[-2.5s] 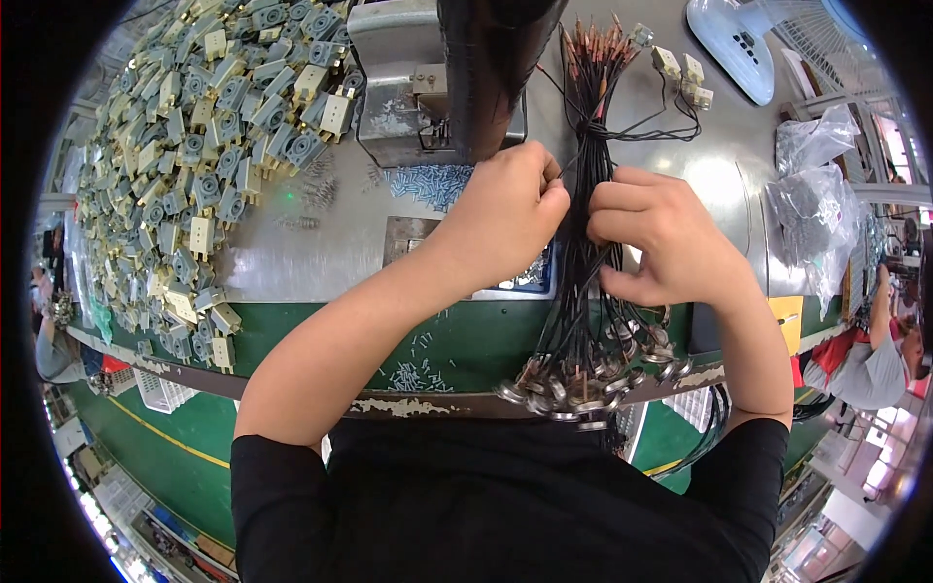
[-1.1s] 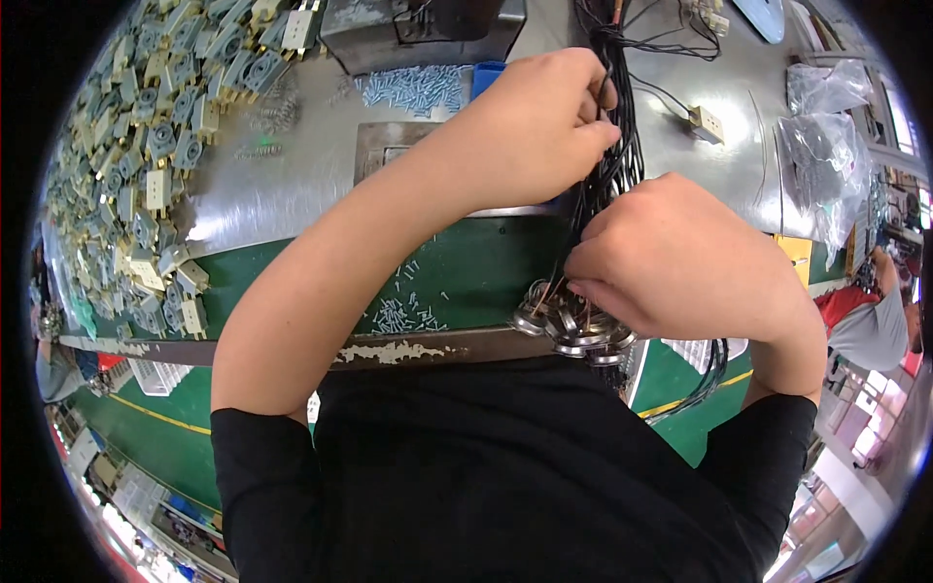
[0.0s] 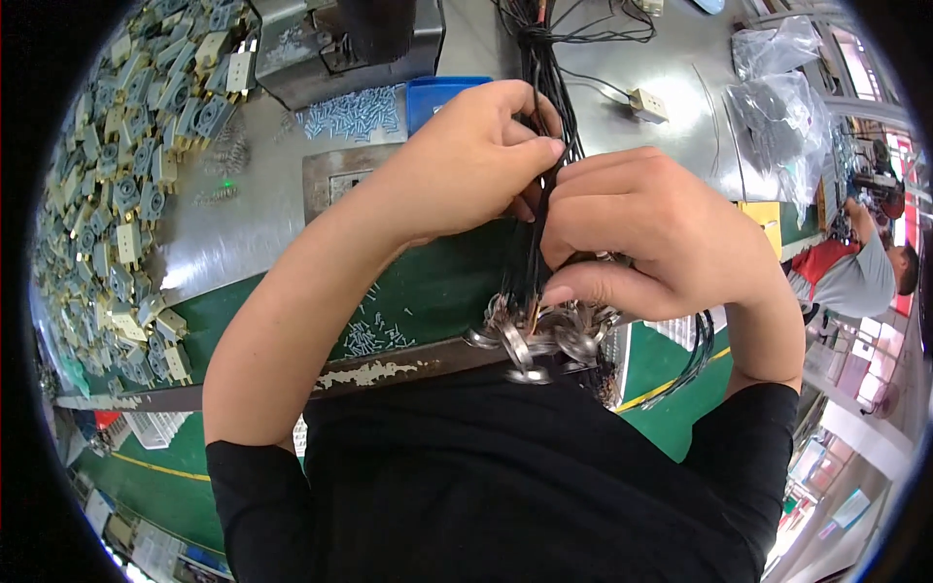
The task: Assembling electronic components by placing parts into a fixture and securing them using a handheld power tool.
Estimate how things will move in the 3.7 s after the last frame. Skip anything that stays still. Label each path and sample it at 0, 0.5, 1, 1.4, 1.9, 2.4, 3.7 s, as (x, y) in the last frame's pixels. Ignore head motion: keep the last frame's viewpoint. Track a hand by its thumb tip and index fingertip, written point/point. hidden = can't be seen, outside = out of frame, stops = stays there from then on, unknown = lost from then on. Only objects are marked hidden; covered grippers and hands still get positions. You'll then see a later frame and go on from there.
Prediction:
black wire with round metal disc: hidden hidden (531, 157) (517, 161) (552, 175) (533, 155) (504, 270)
bundle of black wires with metal discs: (551, 153) (549, 158) (554, 170) (562, 165) (589, 160) (568, 153) (517, 153)
left hand: (564, 150)/(557, 141) (545, 153)/(537, 140) (536, 181)/(526, 140) (511, 128)/(494, 99) (542, 165)/(538, 159) (517, 129)/(508, 121) (518, 334)/(521, 226)
right hand: (560, 296)/(582, 264) (638, 298)/(641, 247) (586, 164)/(562, 143) (592, 262)/(587, 175) (606, 250)/(608, 179) (607, 236)/(612, 184) (489, 181)/(481, 156)

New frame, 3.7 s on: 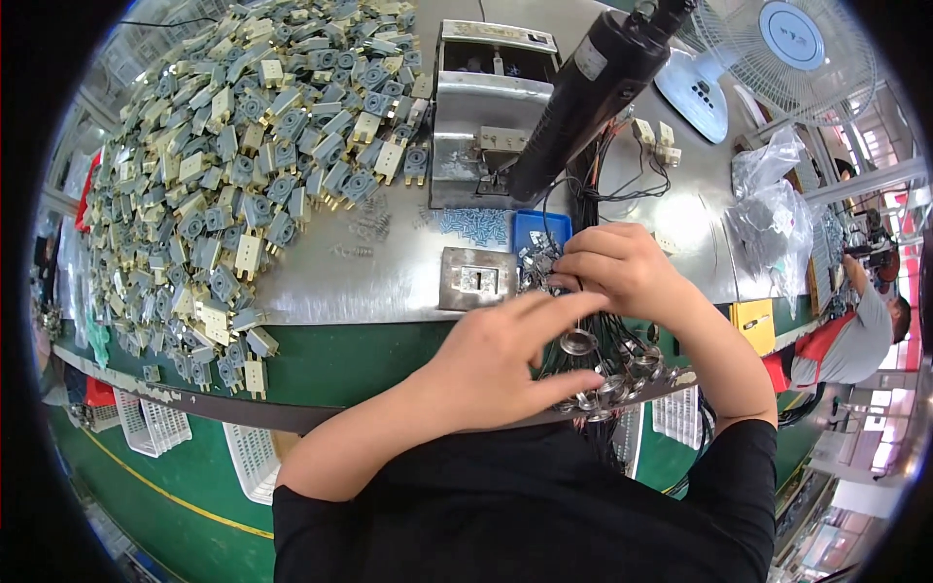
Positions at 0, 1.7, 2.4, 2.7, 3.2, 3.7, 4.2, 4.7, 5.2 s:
black wire with round metal disc: (577, 340) (427, 310) (412, 260) (440, 261) (448, 272) (445, 315) (451, 305) (425, 255) (455, 299)
bundle of black wires with metal discs: (590, 270) (587, 219) stops
left hand: (588, 375)/(596, 310) (442, 316)/(435, 298) (423, 283)/(423, 261) (448, 265)/(467, 252) (442, 274)/(472, 259) (465, 368)/(440, 307) (444, 299)/(445, 295) (422, 254)/(418, 231) (428, 292)/(463, 295)
right hand: (564, 286)/(564, 270) (510, 296)/(487, 244) (467, 275)/(458, 252) (485, 271)/(471, 254) (490, 271)/(482, 263) (474, 298)/(490, 279) (471, 286)/(470, 266) (475, 263)/(448, 233) (491, 298)/(461, 275)

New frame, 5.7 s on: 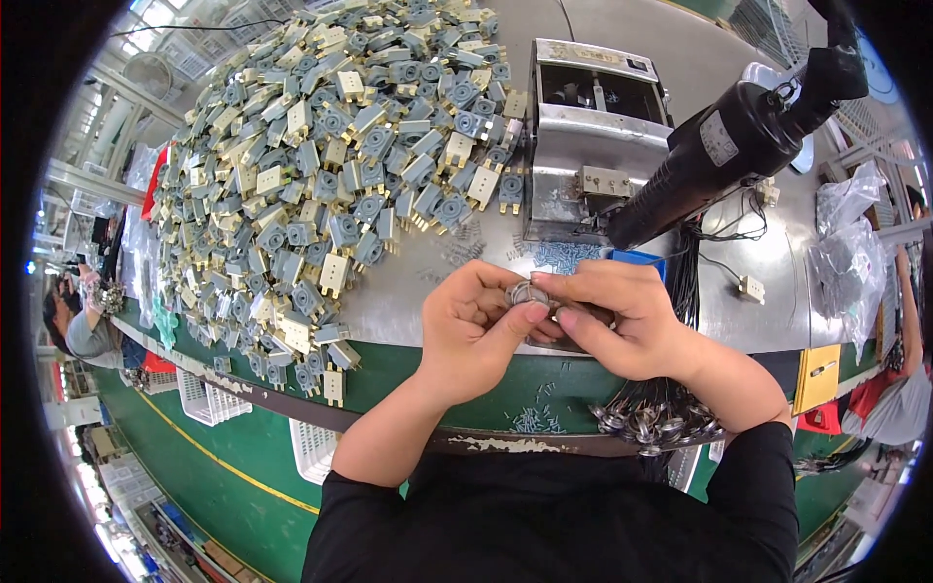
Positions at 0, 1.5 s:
black wire with round metal disc: (528, 299) (548, 372)
left hand: (537, 306)/(520, 275) (447, 224)/(442, 211)
right hand: (569, 317)/(536, 276) (645, 315)/(641, 305)

